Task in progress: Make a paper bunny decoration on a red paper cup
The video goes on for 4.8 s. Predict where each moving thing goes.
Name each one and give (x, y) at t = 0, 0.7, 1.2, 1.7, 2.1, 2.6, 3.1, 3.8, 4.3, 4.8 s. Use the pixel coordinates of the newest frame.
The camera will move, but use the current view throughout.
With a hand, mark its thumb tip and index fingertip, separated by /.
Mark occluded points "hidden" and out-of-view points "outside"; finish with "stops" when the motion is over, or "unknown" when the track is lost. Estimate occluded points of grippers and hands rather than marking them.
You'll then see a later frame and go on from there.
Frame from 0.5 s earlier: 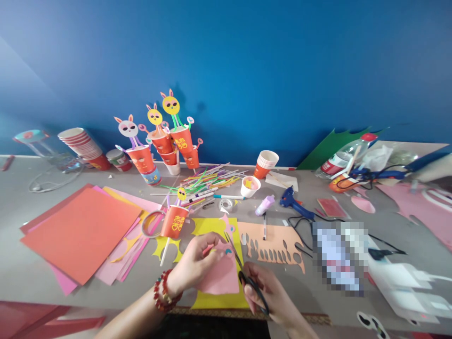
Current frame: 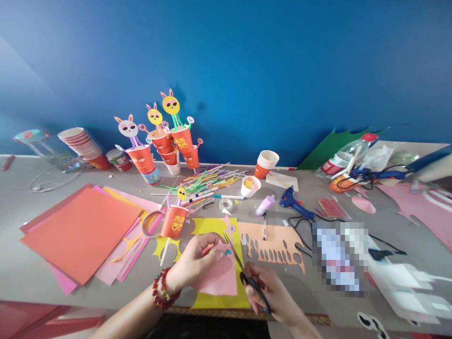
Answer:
small pink paper with blue heart: (218, 273) (216, 274) (215, 276) (215, 276) (214, 277) (215, 276) (215, 276) (214, 278) (214, 276) (218, 264)
left hand: (225, 248)/(224, 254) (227, 249)/(226, 255) (225, 249)/(225, 257) (225, 249)/(226, 256) (223, 250)/(227, 256) (225, 250)/(226, 258) (224, 251)/(227, 258) (224, 250)/(226, 259) (225, 252)/(230, 260) (213, 235)/(218, 231)
right hand: (246, 289)/(251, 287) (241, 289)/(254, 286) (242, 291)/(256, 287) (243, 292)/(257, 287) (242, 294)/(257, 287) (243, 294)/(256, 287) (245, 294)/(257, 288) (245, 297)/(258, 288) (247, 299)/(259, 290) (248, 292)/(259, 288)

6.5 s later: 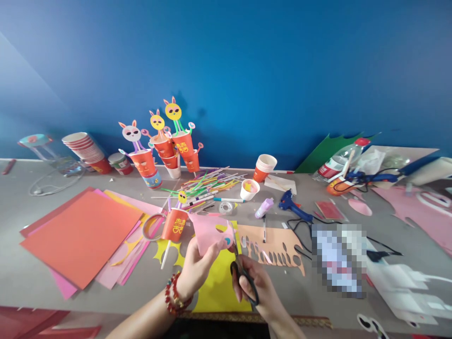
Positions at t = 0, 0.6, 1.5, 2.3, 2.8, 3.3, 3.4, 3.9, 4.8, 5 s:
black-handled scissors: (239, 263) (239, 262) (241, 264) (242, 264) (243, 267) (244, 267) (244, 267) (245, 268) (245, 269) (245, 272)
right hand: (241, 279)/(239, 279) (240, 276)/(240, 277) (242, 278)/(244, 276) (241, 281)/(245, 276) (239, 282)/(244, 279) (237, 285)/(237, 274) (237, 285)/(236, 271) (238, 286)/(246, 283) (242, 287)/(252, 283) (249, 291)/(252, 284)

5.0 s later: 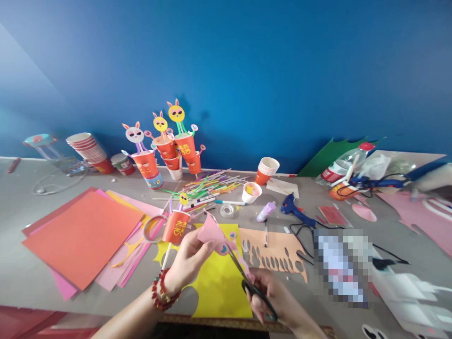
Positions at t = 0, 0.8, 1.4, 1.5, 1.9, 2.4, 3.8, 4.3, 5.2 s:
small pink paper with blue heart: (215, 235) (219, 240) (220, 237) (220, 238) (221, 238) (224, 238) (229, 240) (228, 242) (230, 239)
left hand: (219, 240)/(222, 243) (226, 252)/(228, 253) (226, 251)/(227, 255) (227, 252)/(227, 256) (228, 250)/(227, 255) (227, 248)/(229, 257) (220, 237)/(228, 252) (221, 236)/(223, 254) (225, 250)/(225, 260)

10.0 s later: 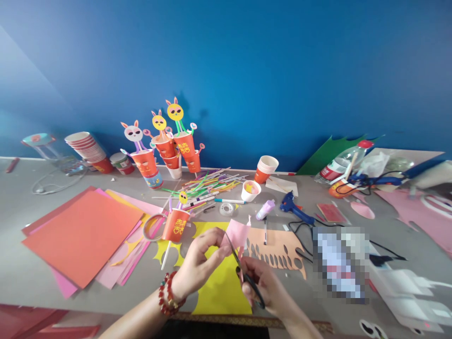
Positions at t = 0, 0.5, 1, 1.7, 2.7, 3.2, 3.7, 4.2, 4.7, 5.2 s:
small pink paper with blue heart: (236, 236) (235, 237) (233, 234) (237, 238) (243, 239) (243, 238) (247, 242) (245, 244) (244, 246) (242, 247)
right hand: (240, 284)/(249, 281) (243, 288)/(251, 285) (244, 289)/(248, 288) (250, 293)/(250, 289) (242, 286)/(249, 281) (246, 286)/(248, 280) (243, 286)/(248, 281) (248, 288)/(249, 281) (243, 286)/(248, 282) (244, 287)/(249, 283)

